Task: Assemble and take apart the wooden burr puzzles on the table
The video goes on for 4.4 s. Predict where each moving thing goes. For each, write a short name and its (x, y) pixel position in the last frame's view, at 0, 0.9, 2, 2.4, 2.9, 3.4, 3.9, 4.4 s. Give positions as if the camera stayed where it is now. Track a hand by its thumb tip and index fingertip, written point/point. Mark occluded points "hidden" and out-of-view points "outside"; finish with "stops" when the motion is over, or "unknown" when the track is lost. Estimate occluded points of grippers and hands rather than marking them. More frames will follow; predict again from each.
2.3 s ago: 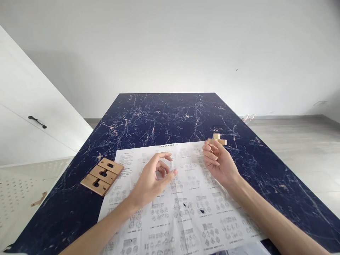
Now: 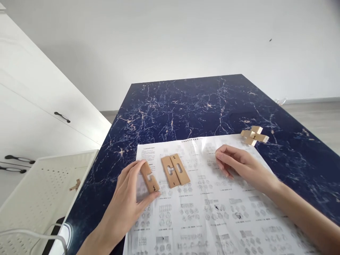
flat wooden puzzle piece with closed slot: (180, 169) (208, 157) (214, 145) (215, 142) (201, 153) (211, 142) (210, 145) (208, 147)
flat notched wooden puzzle piece: (170, 171) (205, 165) (208, 173) stops
flat notched wooden puzzle piece: (150, 178) (201, 171) (188, 150) (209, 157) (210, 156) (207, 153) (206, 156) (206, 159)
left hand: (155, 189)/(145, 161) (208, 179)/(199, 148) (181, 153)/(179, 159) (200, 161)/(203, 163) (201, 159)/(204, 161) (198, 158)/(203, 160) (198, 159)/(203, 160) (200, 162)/(206, 164)
right hand: (216, 152)/(222, 167) (214, 169)/(209, 162) (220, 152)/(222, 159) (223, 154)/(214, 154) (215, 162)/(206, 161) (220, 156)/(209, 142) (221, 161)/(210, 141) (220, 164)/(209, 144)

